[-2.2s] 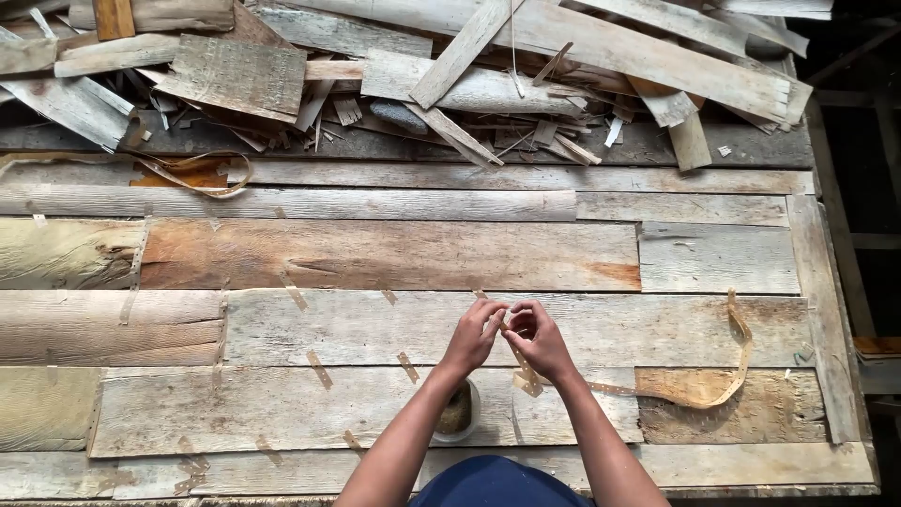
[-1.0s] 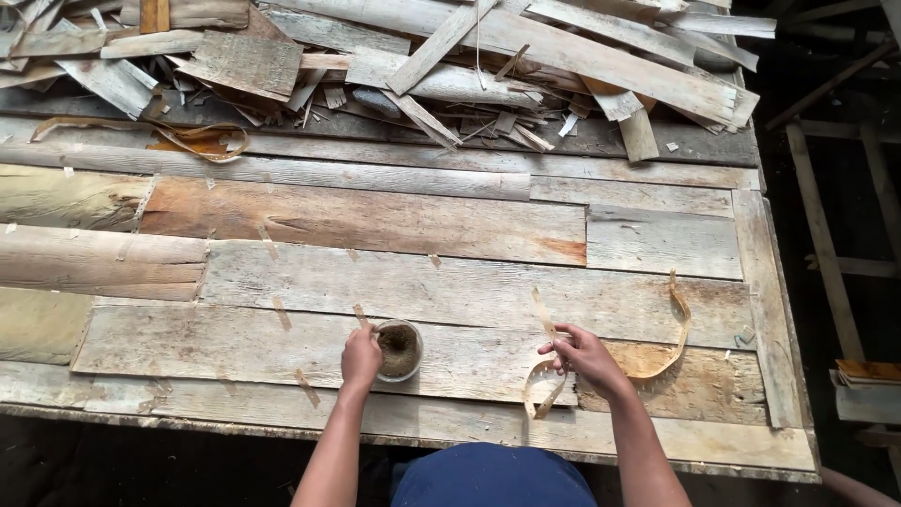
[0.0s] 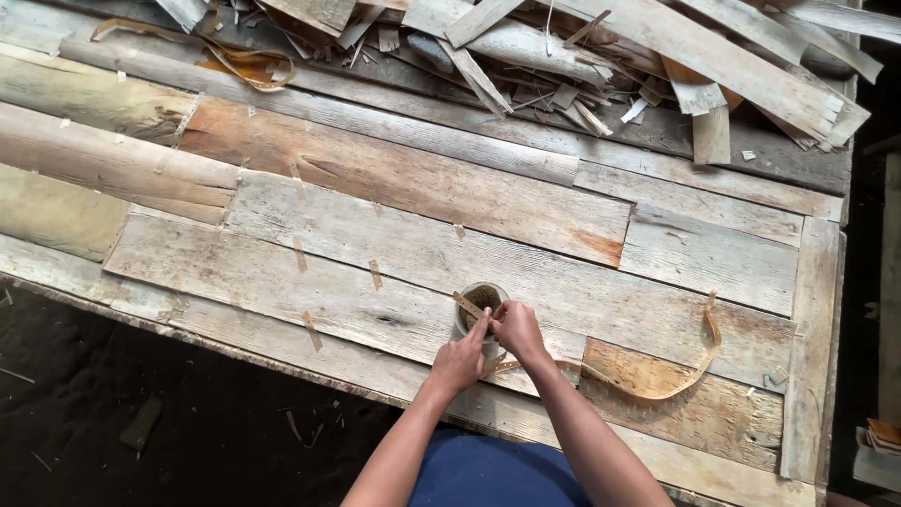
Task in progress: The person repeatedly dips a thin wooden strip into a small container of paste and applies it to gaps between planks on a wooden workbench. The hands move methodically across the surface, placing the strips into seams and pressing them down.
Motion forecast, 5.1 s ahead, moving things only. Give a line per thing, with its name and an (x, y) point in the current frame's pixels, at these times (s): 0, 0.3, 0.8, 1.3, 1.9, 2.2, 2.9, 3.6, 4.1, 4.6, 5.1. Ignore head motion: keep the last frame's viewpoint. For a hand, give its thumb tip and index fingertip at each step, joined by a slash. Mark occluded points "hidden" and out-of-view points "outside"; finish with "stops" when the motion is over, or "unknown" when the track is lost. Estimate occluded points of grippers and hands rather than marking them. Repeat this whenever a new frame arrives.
long perforated brown tape strip: (619, 389) (617, 382) (620, 382) (608, 355) (588, 335) (599, 320) (558, 289) (555, 282) (555, 286) stops
left hand: (470, 356)/(489, 311) (471, 351)/(483, 299) (469, 346)/(481, 294) (502, 361)/(502, 308) (554, 179)/(573, 168) (554, 177)/(573, 172) (556, 168)/(565, 171) (551, 171)/(578, 163) (552, 167)/(581, 166) (543, 194)/(574, 185) (547, 204)/(572, 197)
right hand: (490, 324)/(492, 323) (490, 320)/(494, 320) (508, 337)/(512, 332) (581, 278)/(577, 270) (622, 211)/(631, 206) (613, 163)/(618, 161) (572, 191)/(572, 194) (568, 187)/(570, 189) (570, 200)/(572, 203) stops

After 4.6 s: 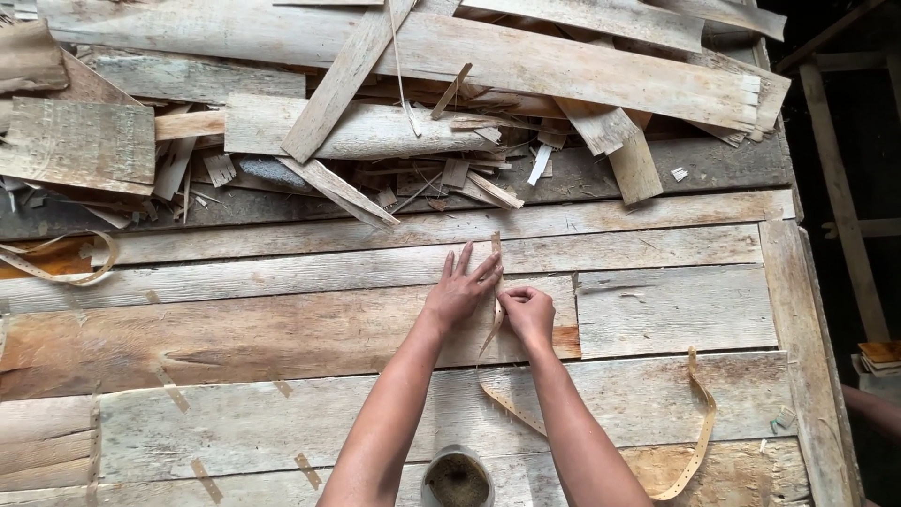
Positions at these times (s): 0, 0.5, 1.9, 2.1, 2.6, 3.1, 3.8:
long perforated brown tape strip: (518, 417) (519, 415) (565, 447) (572, 452) outside outside outside
left hand: (470, 295)/(500, 274) (478, 304)/(503, 285) (480, 321)/(504, 295) (485, 327)/(502, 302) (556, 417)/(550, 383) (483, 421)/(477, 390) (415, 478)/(401, 453)
right hand: (503, 298)/(507, 295) (501, 300)/(503, 299) (542, 352)/(559, 348) (546, 357)/(560, 346) (549, 398)/(561, 383) (572, 477)/(564, 462) outside

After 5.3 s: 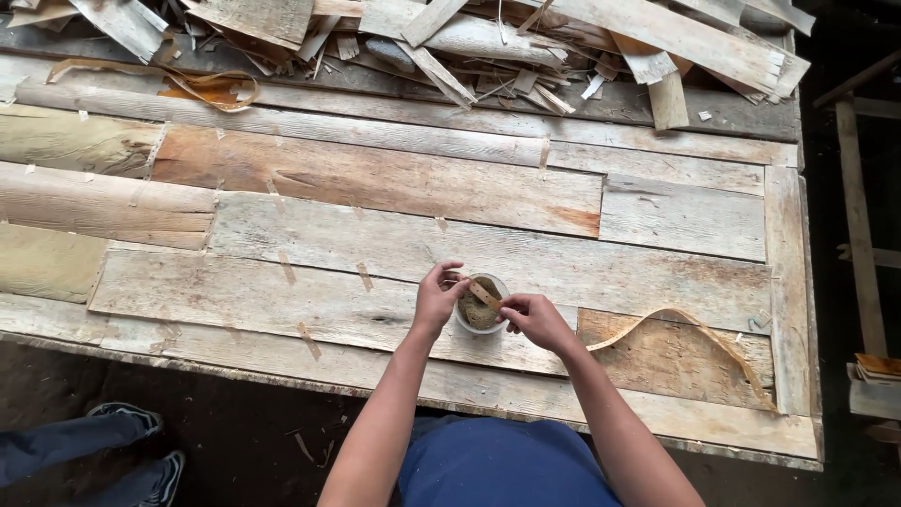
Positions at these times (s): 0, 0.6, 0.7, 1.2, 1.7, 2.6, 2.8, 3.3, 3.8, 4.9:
long perforated brown tape strip: (641, 321) (592, 362) (598, 371) (581, 360) (573, 348) (591, 358) (536, 351) (540, 382) (574, 396) (583, 374)
left hand: (470, 282)/(462, 263) (414, 273)/(401, 254) (410, 270)/(396, 251) (478, 336)/(490, 301) (476, 342)/(483, 293) (464, 334)/(478, 287) (453, 325)/(467, 278) (470, 292)/(466, 287) (513, 280)/(512, 277) (573, 295)/(579, 302)
right hand: (502, 312)/(495, 307) (506, 315)/(504, 312) (507, 318)/(505, 314) (498, 310)/(496, 306) (489, 312)/(497, 307) (522, 345)/(536, 336) (543, 367)/(561, 359) (555, 407)/(574, 404) (591, 446)/(601, 438) (584, 405)/(594, 408)

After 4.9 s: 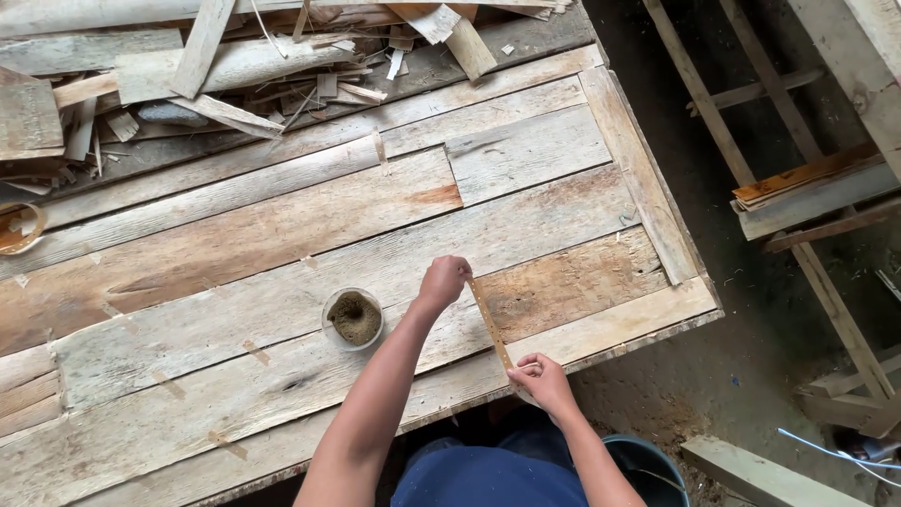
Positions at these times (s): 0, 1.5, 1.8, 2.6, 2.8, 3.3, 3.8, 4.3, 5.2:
long perforated brown tape strip: (498, 344) (502, 342) (500, 344) (504, 356) (505, 359) (506, 365) (507, 365) (503, 359) (533, 362)
left hand: (462, 274)/(470, 277) (484, 282)/(477, 287) (481, 300)/(477, 278) (496, 320)/(485, 289) (499, 333)/(484, 295) (506, 347)/(485, 296) (508, 353)/(484, 297) (508, 362)/(484, 297) (514, 363)/(496, 312)
right hand: (508, 373)/(518, 370) (508, 365)/(519, 362) (508, 368)/(516, 361) (509, 372)/(516, 366) (509, 372)/(517, 366) (506, 373)/(515, 368) (506, 370)/(515, 366) (511, 368)/(519, 363) (536, 348)/(552, 340)

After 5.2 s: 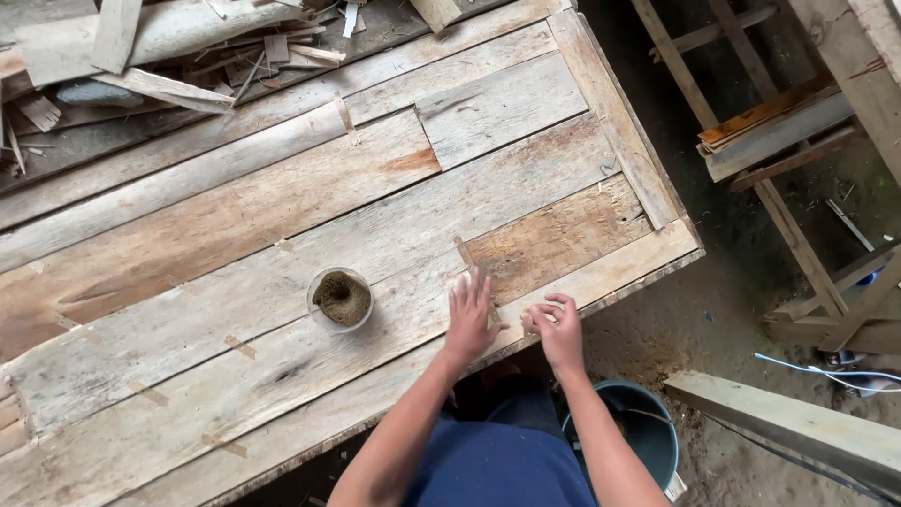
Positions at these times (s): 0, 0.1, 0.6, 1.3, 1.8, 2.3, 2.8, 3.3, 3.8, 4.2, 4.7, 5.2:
long perforated brown tape strip: (531, 323) (533, 321) (510, 322) (466, 339) (373, 306) (303, 298) (305, 298) (317, 291) (416, 284) (495, 244) (539, 218) (506, 185)
left hand: (511, 327)/(488, 277) (511, 305)/(511, 299) (505, 315)/(498, 288) (445, 306)/(429, 285) (265, 266)/(233, 256) (168, 298)/(146, 293) (350, 337)/(338, 292) (366, 335)/(337, 285) (365, 334)/(334, 286) (356, 302)/(341, 285) (446, 215)/(456, 227) (407, 124)/(405, 125)
right hand: (533, 308)/(548, 298) (546, 305)/(555, 294) (523, 305)/(523, 298) (471, 333)/(450, 337) (418, 331)/(416, 325) (369, 305)/(372, 304) (361, 299)/(364, 305) (362, 299)/(364, 306) (455, 279)/(455, 283) (527, 245)/(531, 252) (580, 213)/(580, 220) (573, 212)/(569, 215)

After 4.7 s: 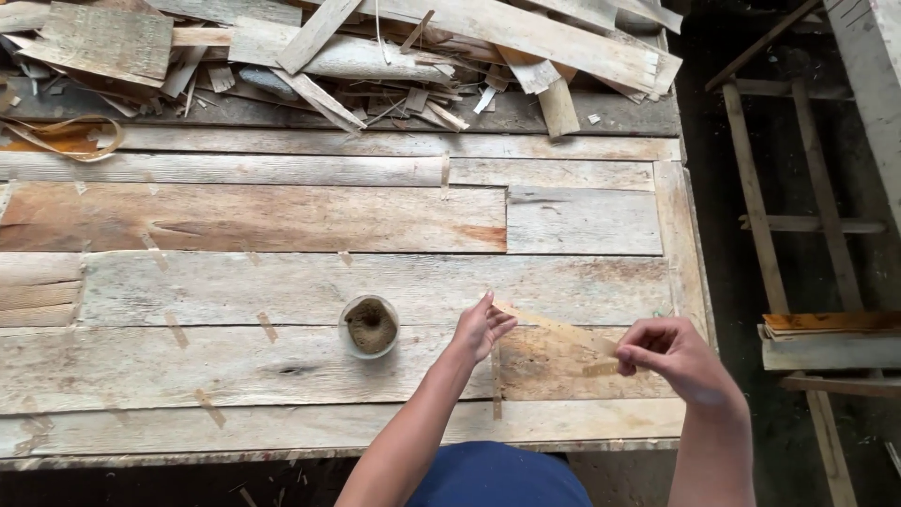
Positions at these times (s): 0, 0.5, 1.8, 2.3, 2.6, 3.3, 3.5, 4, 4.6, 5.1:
long perforated brown tape strip: (577, 337) (558, 290) (528, 259) (514, 261) stops
left hand: (494, 292)/(497, 305) (494, 200)/(492, 199) (521, 181)/(519, 178) (506, 183)/(503, 179) (507, 183)/(503, 178) (508, 185)/(506, 186) (513, 185)/(510, 184) (515, 199)/(512, 174) (518, 217)/(513, 185) (521, 236)/(515, 181)
right hand: (618, 355)/(616, 361) (611, 344)/(606, 344) (529, 241)/(535, 238) (514, 241)/(519, 241) (512, 241)/(519, 243) (512, 238)/(519, 241) (513, 241)/(520, 243) (512, 243)/(519, 245) (514, 251)/(519, 254) (512, 273)/(518, 272)

